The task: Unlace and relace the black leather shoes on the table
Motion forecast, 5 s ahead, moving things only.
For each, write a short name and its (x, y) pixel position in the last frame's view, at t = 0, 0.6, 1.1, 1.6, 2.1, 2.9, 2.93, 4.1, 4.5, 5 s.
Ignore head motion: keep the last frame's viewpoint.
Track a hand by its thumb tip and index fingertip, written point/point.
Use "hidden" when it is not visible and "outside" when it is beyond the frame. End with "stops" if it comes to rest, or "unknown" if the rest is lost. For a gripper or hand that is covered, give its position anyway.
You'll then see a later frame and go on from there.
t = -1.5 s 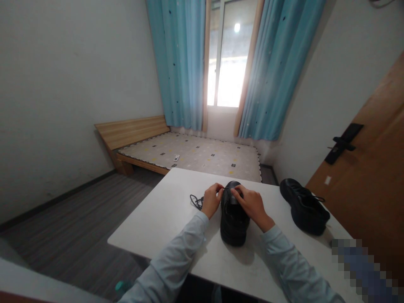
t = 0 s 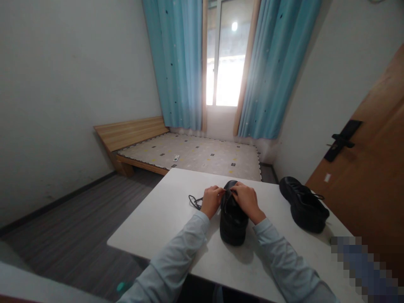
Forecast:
black shoelace: (196, 202) (197, 201) (198, 201) (197, 200) (198, 200) (203, 200) stops
left hand: (224, 193)/(227, 193) (224, 194)/(228, 193) (229, 191)/(234, 187) (233, 188)/(234, 188) (236, 184)/(237, 186) (240, 191)/(242, 191) stops
right hand: (232, 191)/(230, 192) (234, 189)/(231, 191) (236, 186)/(234, 188) (238, 184)/(236, 187) (239, 185)/(240, 183) (245, 192)/(246, 194) (245, 192)/(246, 194) (244, 192)/(246, 196) (244, 193)/(248, 196) (247, 191)/(249, 196)

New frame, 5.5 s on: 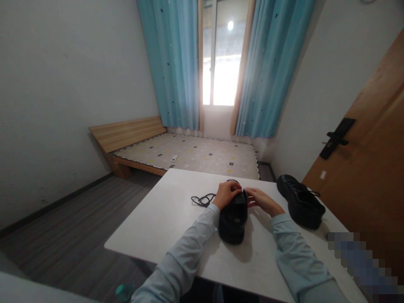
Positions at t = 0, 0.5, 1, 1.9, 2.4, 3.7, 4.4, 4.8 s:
black shoelace: (205, 199) (202, 200) (212, 198) (211, 202) (212, 201) (234, 180) (223, 198) (218, 196)
left hand: (242, 190)/(242, 189) (238, 186)/(239, 185) (220, 189)/(218, 189) (203, 200)/(204, 203) (209, 198)/(207, 197) (234, 182)/(233, 176) (235, 181)/(237, 190) (227, 176)/(229, 176)
right hand: (243, 189)/(243, 195) (243, 190)/(248, 197) (248, 192)/(252, 196) (252, 189)/(255, 192) (252, 188)/(254, 191) (240, 184)/(240, 178) (236, 192)/(229, 191) (235, 188)/(236, 188)

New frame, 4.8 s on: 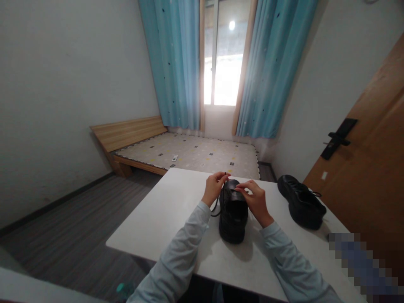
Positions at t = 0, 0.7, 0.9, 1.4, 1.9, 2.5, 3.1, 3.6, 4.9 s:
black shoelace: (220, 195) (218, 198) (218, 198) (234, 187) (237, 185) (234, 184) (229, 180) (230, 175) (226, 161)
left hand: (229, 176)/(231, 176) (242, 189)/(243, 188) (243, 189)/(243, 189) (240, 185)/(238, 186) (238, 182)/(237, 183) (235, 180)/(234, 180) (234, 170)/(232, 171) (238, 155)/(233, 156) (228, 115)/(227, 117)
right hand: (237, 187)/(237, 188) (243, 183)/(243, 185) (243, 183)/(243, 185) (241, 186)/(238, 182) (245, 184)/(245, 185) (239, 191)/(239, 183) (239, 200)/(236, 185) (239, 200)/(237, 186) (240, 202)/(239, 188)

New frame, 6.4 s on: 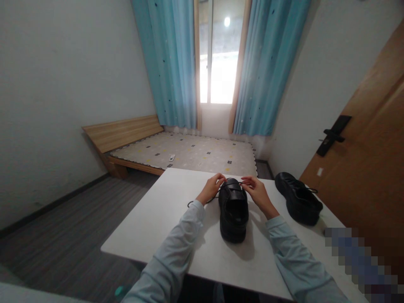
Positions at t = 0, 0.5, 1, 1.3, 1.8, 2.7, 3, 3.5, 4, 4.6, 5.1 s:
black shoelace: (220, 189) (215, 192) (215, 190) (216, 192) (217, 192) (225, 188) (224, 188) (218, 191) (230, 187) (247, 181) (252, 183)
left hand: (225, 179)/(227, 181) (213, 192)/(215, 190) (211, 186)/(210, 185) (223, 183)/(222, 184) (224, 189)/(224, 189) (225, 191)/(226, 189) (219, 193)/(223, 187) (217, 183)/(219, 181) (226, 182)/(226, 182) (237, 197)/(234, 181) (234, 196)/(235, 183)
right hand: (241, 184)/(242, 180) (242, 182)/(243, 180) (241, 182)/(240, 182) (239, 184)/(237, 184) (234, 191)/(230, 189) (232, 190)/(230, 191) (232, 189)/(231, 189) (239, 186)/(239, 188) unknown

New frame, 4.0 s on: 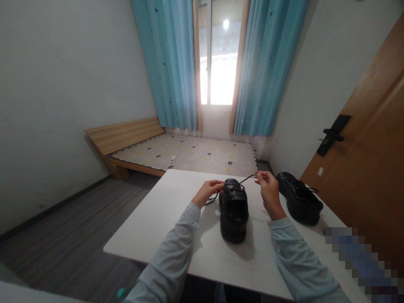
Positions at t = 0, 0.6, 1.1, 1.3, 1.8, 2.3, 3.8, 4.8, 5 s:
black shoelace: (229, 188) (246, 182) (251, 184) (251, 184) (251, 185) (250, 189) (241, 189) (234, 185) (231, 185)
left hand: (224, 184)/(225, 184) (235, 198)/(233, 182) (233, 197)/(234, 185) (232, 197)/(233, 185) (233, 197)/(241, 184) (237, 197)/(240, 193) (237, 193)/(237, 189) (233, 184)/(233, 185) (228, 176)/(227, 179)

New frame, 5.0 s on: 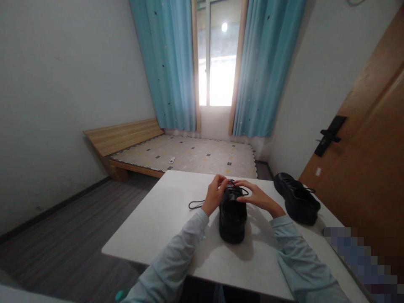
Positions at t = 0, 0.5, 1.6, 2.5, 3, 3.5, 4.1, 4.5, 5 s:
black shoelace: (231, 189) (221, 192) (218, 196) (227, 193) (229, 194) (232, 193) (236, 195) (240, 202) (243, 209)
left hand: (228, 180)/(227, 182) (219, 174)/(218, 177) (224, 188)/(224, 190) (230, 199)/(227, 196) (231, 202)/(227, 195) (231, 206)/(231, 184) (230, 205)/(231, 189) stops
right hand: (237, 199)/(234, 187) (235, 205)/(232, 185) (236, 200)/(234, 187) (230, 199)/(229, 199) (230, 199)/(231, 200) (235, 196)/(238, 199) (248, 192)/(252, 195) (247, 200)/(247, 203) (249, 211)/(249, 211)

